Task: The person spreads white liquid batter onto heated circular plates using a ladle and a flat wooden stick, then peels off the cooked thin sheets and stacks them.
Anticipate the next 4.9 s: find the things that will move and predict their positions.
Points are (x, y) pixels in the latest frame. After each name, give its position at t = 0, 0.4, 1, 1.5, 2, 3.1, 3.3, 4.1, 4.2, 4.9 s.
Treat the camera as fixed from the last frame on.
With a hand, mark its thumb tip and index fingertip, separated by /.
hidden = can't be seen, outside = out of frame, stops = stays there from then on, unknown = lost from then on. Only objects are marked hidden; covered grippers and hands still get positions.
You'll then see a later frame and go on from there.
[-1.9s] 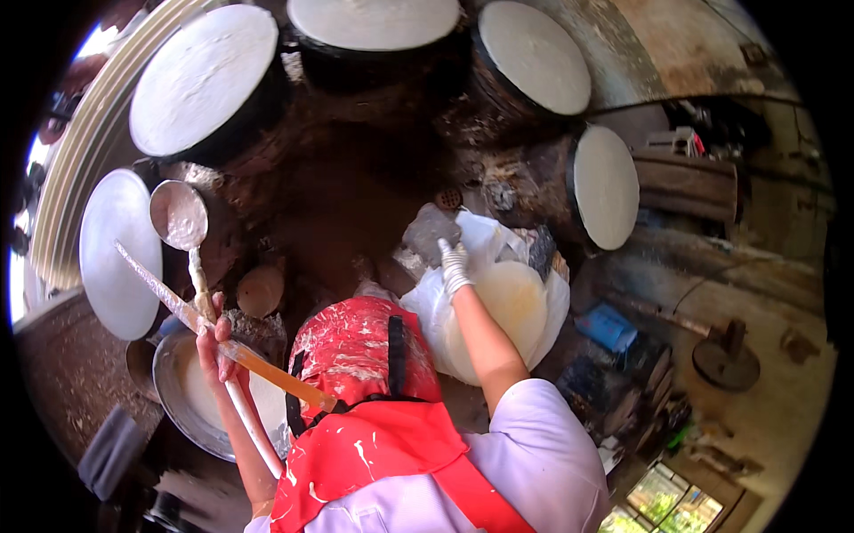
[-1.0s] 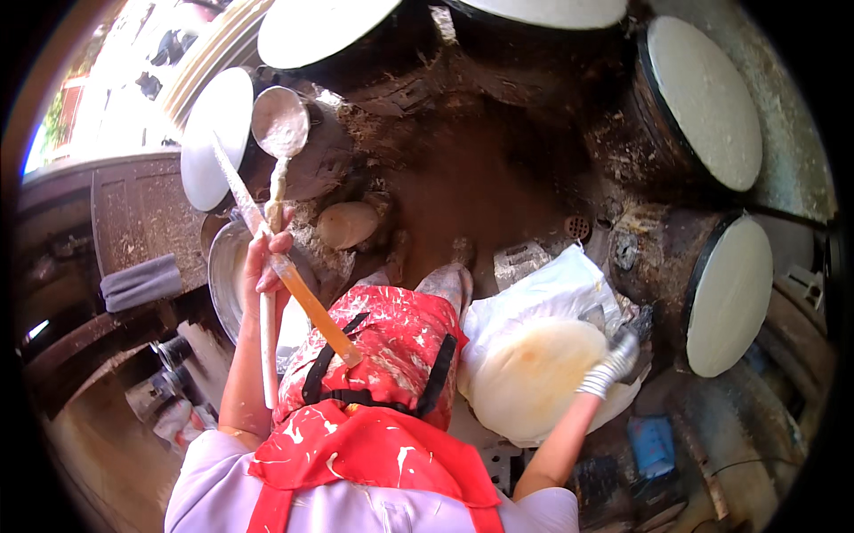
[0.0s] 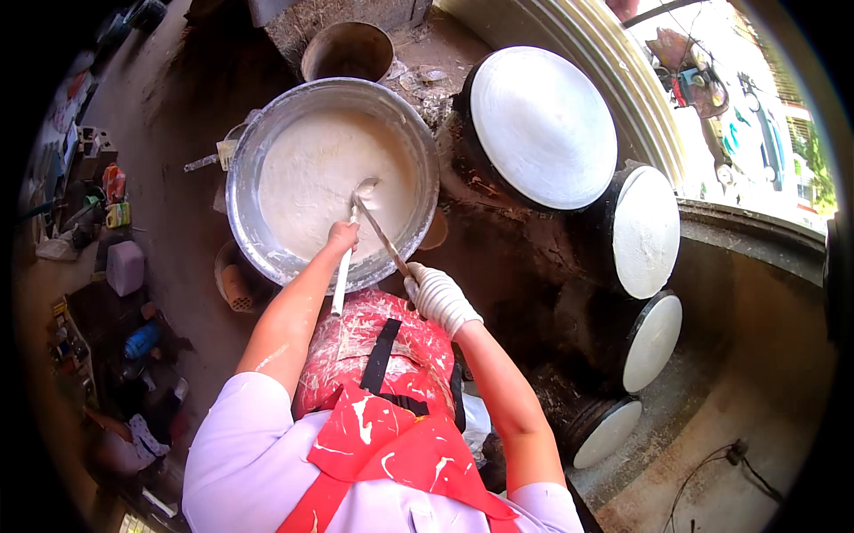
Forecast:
metal ladle with long white handle: (352, 224) (357, 235) (315, 231) (293, 231) (411, 203) (597, 139) (592, 121) (530, 93) (521, 92) (494, 106)
flat wooden spreading stick: (386, 243) (412, 261) (424, 224) (397, 199) (571, 208) (591, 213) (586, 192) (558, 125) (592, 155) (549, 118)
left hand: (359, 222)/(359, 231) (348, 235)/(369, 235) (312, 237)/(325, 236) (296, 244)/(307, 241) (409, 222)/(421, 221) (585, 154)/(594, 135) (578, 137)/(586, 117) (523, 111)/(518, 88) (516, 111)/(511, 90) (506, 130)/(492, 116)
right hand: (412, 276)/(416, 271) (451, 329)/(451, 303) (458, 343)/(459, 311) (432, 325)/(429, 296) (547, 315)/(561, 291) (551, 262)/(565, 252) (547, 231)/(558, 224) (545, 178)/(552, 170) (563, 191)/(568, 184) (547, 178)/(547, 167)

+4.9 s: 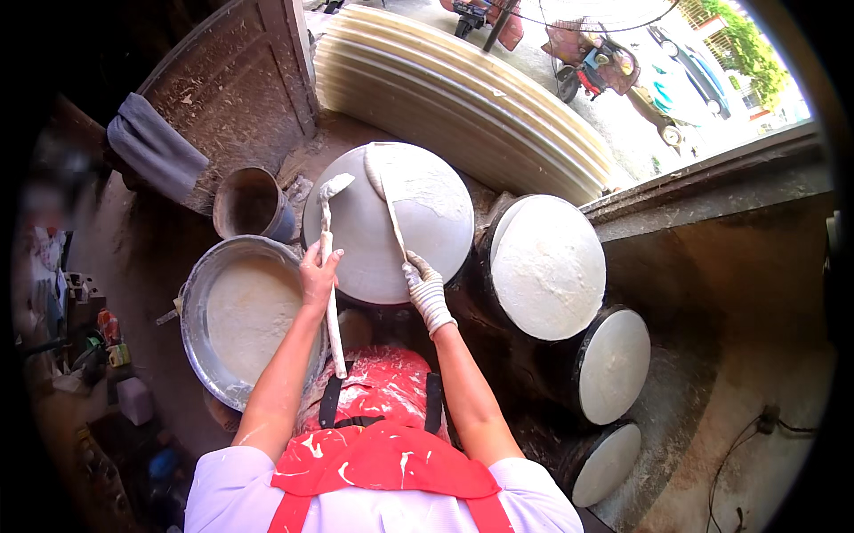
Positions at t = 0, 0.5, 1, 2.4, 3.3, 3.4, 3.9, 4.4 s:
metal ladle with long white handle: (326, 233) (300, 251) (287, 262) (279, 297) (244, 317) (231, 323) (237, 350) (261, 343)
flat wooden spreading stick: (391, 211) (377, 226) (392, 225) (382, 242) (371, 261) (320, 266) (374, 316) (393, 306)
left hand: (339, 250)/(331, 240) (304, 264)/(309, 260) (289, 285)/(298, 276) (284, 312)/(290, 307) (244, 337)/(257, 324) (232, 342)/(243, 331) (236, 363)/(245, 356) (257, 365)/(272, 354)
right hand: (407, 268)/(408, 256) (420, 265)/(417, 254) (443, 256)/(436, 245) (444, 249)/(438, 243) (360, 335)/(364, 318) (324, 318)/(321, 310) (367, 365)/(360, 358) (406, 361)/(395, 368)

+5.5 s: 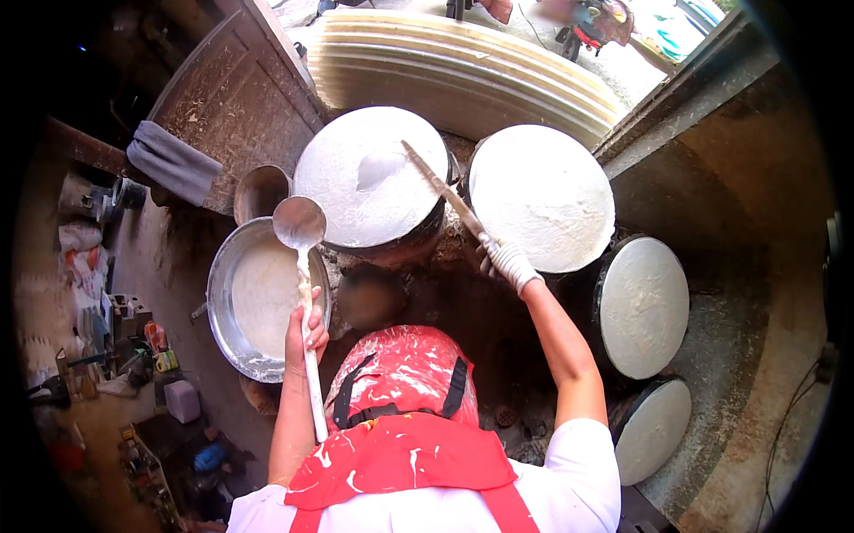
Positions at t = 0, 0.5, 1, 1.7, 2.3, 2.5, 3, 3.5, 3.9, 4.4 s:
metal ladle with long white handle: (304, 282) (313, 281) (285, 290) (278, 278) (278, 283) (282, 278) (281, 276) (295, 265) (304, 228) (333, 242)
flat wooden spreading stick: (451, 199) (457, 206) (449, 187) (447, 174) (391, 184) (449, 181) (398, 183) (376, 213) (394, 217) (379, 242)
left hand: (299, 305)/(317, 291) (306, 304)/(323, 291) (280, 310)/(298, 298) (272, 301)/(290, 287) (273, 304)/(293, 291) (273, 303)/(292, 290) (276, 300)/(295, 287) (289, 286)/(307, 273) (301, 233)/(316, 228) (332, 239)/(341, 244)
right hand: (479, 242)/(477, 262) (485, 252)/(484, 272) (479, 222)/(475, 243) (452, 236)/(457, 213) (418, 229)/(419, 212) (444, 238)/(449, 220) (419, 237)/(422, 217) (414, 267)/(414, 244) (456, 237)/(447, 224) (394, 302)/(395, 285)

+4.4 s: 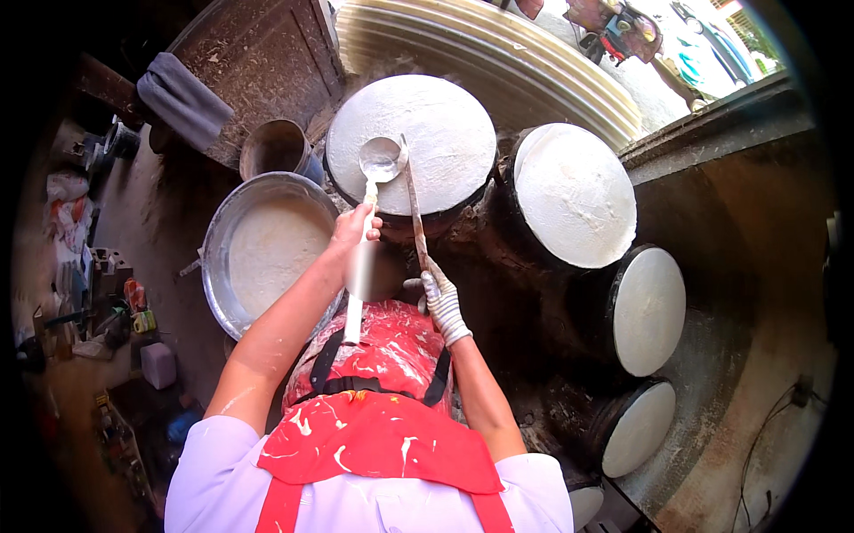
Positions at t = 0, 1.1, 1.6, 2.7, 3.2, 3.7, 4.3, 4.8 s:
metal ladle with long white handle: (370, 207) (295, 234) (441, 168) (434, 162) (481, 192) (553, 368) (529, 389) (463, 292)
flat wooden spreading stick: (416, 213) (489, 210) (436, 132) (418, 179) (459, 212) (517, 374) (496, 391) (444, 302)
thin round cooked sheet: (575, 196) (575, 196) (575, 196) (580, 207) (564, 296) (494, 509) (436, 464) (448, 456)
left hand: (369, 203)/(377, 210) (283, 254)/(308, 245) (437, 185)/(447, 181) (424, 186)/(437, 182) (463, 219)/(478, 213) (528, 375)/(539, 371) (509, 392)/(517, 388) (444, 311)/(451, 303)
right hand: (426, 276)/(426, 259) (484, 272)/(501, 250) (462, 221)/(458, 234) (613, 246)/(617, 249) (592, 356)/(596, 353) (475, 522)/(480, 521) (416, 442)/(427, 454) (480, 401)/(490, 404)

